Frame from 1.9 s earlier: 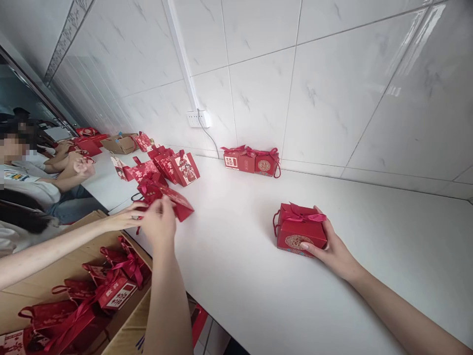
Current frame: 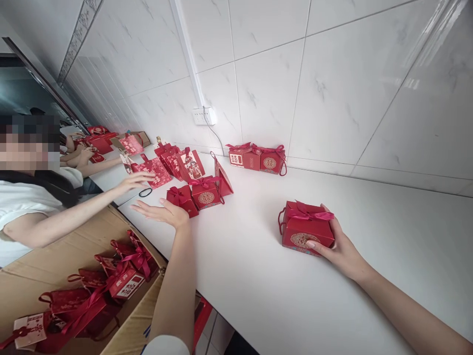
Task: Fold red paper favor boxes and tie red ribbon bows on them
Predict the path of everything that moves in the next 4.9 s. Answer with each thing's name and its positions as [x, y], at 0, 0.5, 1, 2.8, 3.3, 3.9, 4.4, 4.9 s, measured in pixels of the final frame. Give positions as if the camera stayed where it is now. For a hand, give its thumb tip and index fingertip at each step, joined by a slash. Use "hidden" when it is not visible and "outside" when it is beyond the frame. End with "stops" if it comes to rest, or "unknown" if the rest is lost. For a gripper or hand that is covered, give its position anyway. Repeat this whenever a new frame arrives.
red gift box with gold emblem and bow: [206, 193] [211, 188] [253, 184] [368, 197] stops
small red cube box with bow: [182, 201] [188, 191] [227, 181] [250, 184] stops
red floral triangular favor box: [222, 178] [230, 176] [269, 169] [321, 164] stops
triangular favor box with cream printed front: hidden hidden hidden [169, 188] [176, 180] [197, 174] [213, 171] [239, 170]
triangular favor box with couple picture: [191, 165] [191, 165] [191, 165] [191, 165] [191, 165] [203, 162] stops
left hand: [162, 200]/[138, 201] [178, 189]/[180, 192] [216, 173]/[221, 175] [159, 199]/[152, 194] [187, 184]/[161, 188] [195, 185]/[188, 178] [200, 181]/[201, 181] [230, 182]/[229, 177]

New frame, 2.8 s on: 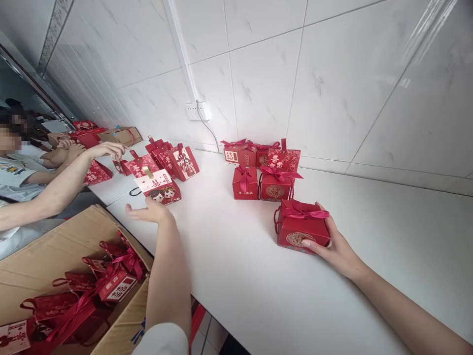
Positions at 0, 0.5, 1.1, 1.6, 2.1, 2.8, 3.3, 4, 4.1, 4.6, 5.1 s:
red gift box with gold emblem and bow: [303, 227] [301, 226] [301, 225] [300, 225] [300, 224] [302, 223] [300, 226] [296, 221] [283, 211] [229, 179] [260, 181]
small red cube box with bow: [245, 183] [245, 183] [245, 183] [245, 183] [248, 182] [321, 190] stops
triangular favor box with cream printed front: [159, 187] [166, 179] [189, 172] [206, 169] [233, 168] [296, 174] stops
triangular favor box with couple picture: [185, 163] [185, 163] [196, 159] stops
left hand: [150, 198]/[141, 193] [179, 183]/[152, 187] [188, 183]/[181, 175] [193, 179]/[195, 179] [225, 180]/[224, 174] [261, 193]/[263, 179] [217, 188]/[215, 194] unknown
right hand: [304, 236]/[316, 203] [304, 235]/[316, 203] [304, 235]/[318, 202] [303, 236]/[318, 202] [303, 236]/[314, 202] [303, 236]/[317, 199] [303, 236]/[318, 201] [307, 235]/[307, 210] [313, 231]/[312, 205] [305, 229]/[303, 211] [303, 229]/[304, 207]

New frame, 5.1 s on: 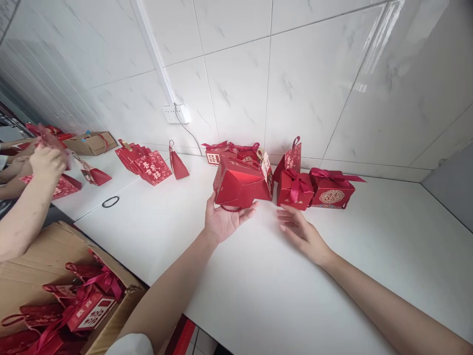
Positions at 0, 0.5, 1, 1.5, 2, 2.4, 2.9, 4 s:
red gift box with gold emblem and bow: [240, 183] [273, 211] [265, 203] [268, 213] [273, 214] [273, 218] [266, 222] [263, 226]
left hand: [217, 190]/[244, 188] [256, 208]/[280, 218] [266, 219]/[270, 206] [268, 238]/[253, 190] [269, 240]/[265, 199] [265, 240]/[261, 194] [258, 235]/[260, 198] [252, 209]/[249, 214]
right hand: [284, 227]/[284, 205] [286, 223]/[290, 198] [282, 227]/[289, 198] [279, 240]/[289, 199] [276, 241]/[275, 212] [276, 240]/[276, 210] [275, 243]/[272, 212] [297, 213]/[293, 210]

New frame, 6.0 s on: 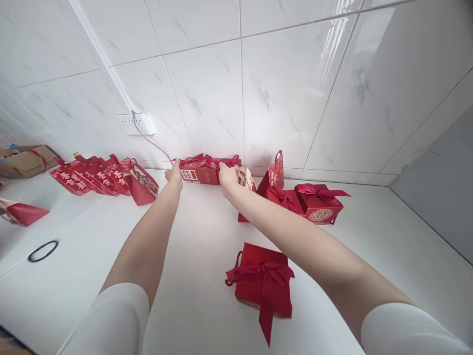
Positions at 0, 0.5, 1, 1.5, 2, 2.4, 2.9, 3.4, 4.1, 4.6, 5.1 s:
red gift box with gold emblem and bow: [264, 280] [264, 280] [264, 280] [264, 280] [264, 280] [264, 280] [269, 264] [275, 262] [282, 269] [284, 273] [285, 270]
row of three red ribboned boxes: [208, 171] [208, 172] [202, 218] [284, 249] [299, 207] [304, 213] stops
left hand: [180, 158]/[174, 166] [171, 164]/[185, 169] unknown
right hand: [218, 165]/[228, 163] [233, 161]/[238, 164] [230, 202]/[223, 210] [349, 227]/[329, 235] [352, 192]/[342, 193] [380, 213]/[376, 207] [313, 274]/[298, 230] [304, 276]/[325, 283] [314, 264]/[308, 257] [292, 277]/[284, 272] [292, 280]/[294, 281]

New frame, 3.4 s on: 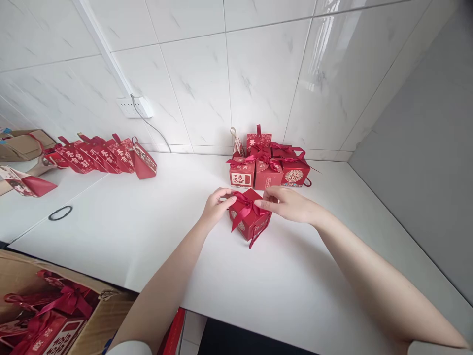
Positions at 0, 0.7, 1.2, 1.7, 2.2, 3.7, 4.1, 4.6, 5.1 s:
red gift box with gold emblem and bow: [250, 215] [254, 218] [256, 221] [257, 221] [257, 220] [257, 224] [257, 225] [256, 223] [257, 221]
left hand: [236, 197]/[238, 194] [241, 204]/[241, 197] [243, 210]/[234, 221] [225, 206]/[218, 215] [191, 194]/[188, 196] [252, 213]/[254, 213] [241, 211]/[241, 212] [244, 202]/[244, 208] [246, 213]/[242, 213]
right hand: [258, 202]/[273, 208] [263, 191]/[263, 193] [252, 206]/[248, 205] [253, 209]/[255, 212] [254, 207]/[255, 209] [271, 204]/[282, 212] [267, 212]/[267, 217] [263, 205]/[266, 210] [263, 204]/[266, 208]

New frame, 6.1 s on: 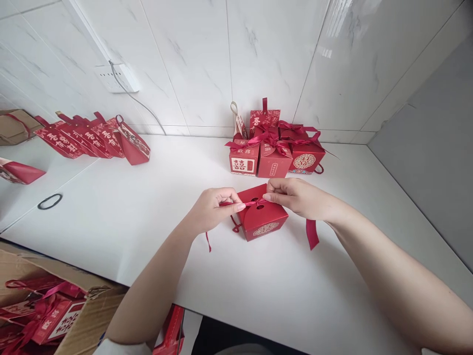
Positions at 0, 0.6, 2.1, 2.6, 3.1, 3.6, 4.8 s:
red gift box with gold emblem and bow: [261, 212] [262, 216] [249, 207] [253, 208] [258, 205] [257, 213] [259, 217]
left hand: [246, 204]/[241, 212] [240, 209]/[235, 213] [225, 191]/[227, 194] [228, 190]/[228, 196] [232, 200]/[225, 212] [232, 209]/[222, 220] [234, 196]/[241, 195]
right hand: [264, 196]/[279, 201] [268, 203]/[264, 211] [261, 202]/[276, 209] [267, 199]/[280, 206] [278, 193]/[293, 196] [276, 198]/[293, 203] [279, 194]/[276, 203]

